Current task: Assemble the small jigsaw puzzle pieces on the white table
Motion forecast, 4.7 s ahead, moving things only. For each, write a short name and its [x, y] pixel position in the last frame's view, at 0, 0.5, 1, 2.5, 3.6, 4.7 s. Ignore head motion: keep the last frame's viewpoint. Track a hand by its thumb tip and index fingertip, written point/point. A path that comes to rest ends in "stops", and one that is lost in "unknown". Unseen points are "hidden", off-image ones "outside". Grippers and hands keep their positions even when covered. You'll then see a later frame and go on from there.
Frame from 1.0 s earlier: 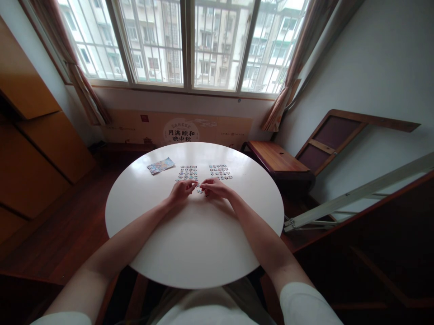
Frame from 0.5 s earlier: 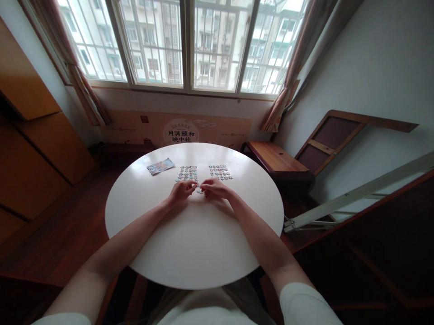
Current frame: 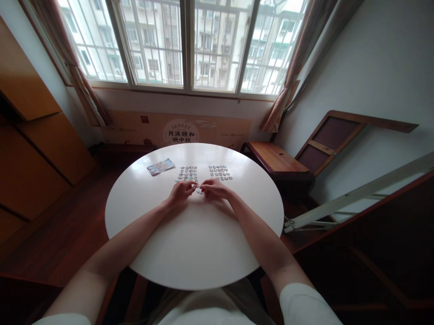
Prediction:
pale blue jigsaw piece: [199, 189] [199, 189] [199, 188] [199, 188] [199, 188] [214, 177]
left hand: [196, 187]/[197, 186] [196, 187]/[197, 186] [198, 188]/[199, 186] [199, 190]/[199, 187] [199, 189]/[198, 187] [173, 190]/[173, 188]
right hand: [200, 188]/[200, 189] [200, 188]/[200, 189] [200, 188]/[201, 190] [200, 188]/[201, 190] [200, 188]/[201, 190] [214, 176]/[214, 177]

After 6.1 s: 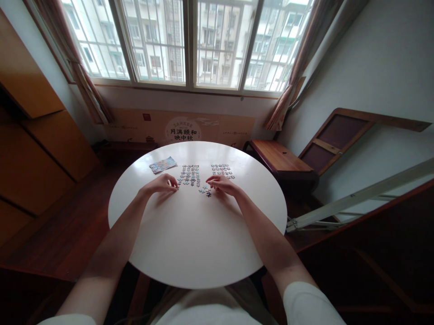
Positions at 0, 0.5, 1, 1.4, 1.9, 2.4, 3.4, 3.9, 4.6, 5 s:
pale patterned jigsaw piece: [178, 188] [178, 187] [194, 191] [196, 194] [197, 189] [199, 188] stops
left hand: [176, 190]/[177, 189] [176, 189]/[177, 188] [194, 192]/[194, 193] [196, 196]/[197, 197] [197, 191]/[198, 189] stops
right hand: [207, 184]/[207, 184] [207, 184]/[207, 184] [207, 189]/[206, 187] [207, 191]/[209, 189] [204, 187]/[208, 186] [200, 192]/[203, 190] [204, 189]/[204, 191] stops

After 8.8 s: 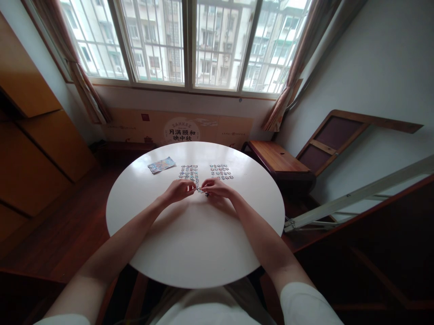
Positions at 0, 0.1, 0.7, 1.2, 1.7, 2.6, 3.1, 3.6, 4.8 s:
pale patterned jigsaw piece: [199, 189] [199, 189] [199, 189] [199, 189] [199, 189] [199, 188] [220, 180] [220, 183] [219, 183]
right hand: [201, 191]/[202, 190] [201, 191]/[202, 190] [201, 191]/[202, 190] [201, 191]/[202, 190] [201, 191]/[202, 190] [201, 192]/[200, 189] [220, 181]/[221, 181] [222, 186]/[222, 185] [221, 186]/[220, 183]

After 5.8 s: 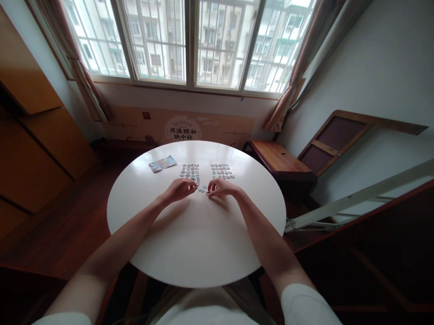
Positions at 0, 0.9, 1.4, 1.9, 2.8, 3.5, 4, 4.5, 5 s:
dark jigsaw piece: [207, 194] [206, 194] [203, 191] [200, 189] stops
left hand: [196, 188]/[197, 190] [196, 189]/[197, 191] [197, 190]/[198, 191] [200, 196]/[199, 192] [200, 192]/[199, 189] [199, 192]/[199, 190] [198, 193]/[198, 191] stops
right hand: [209, 198]/[209, 193] [209, 197]/[208, 193] [204, 192]/[204, 193] [202, 189]/[202, 191] [201, 188]/[202, 191] [201, 190]/[202, 192] stops

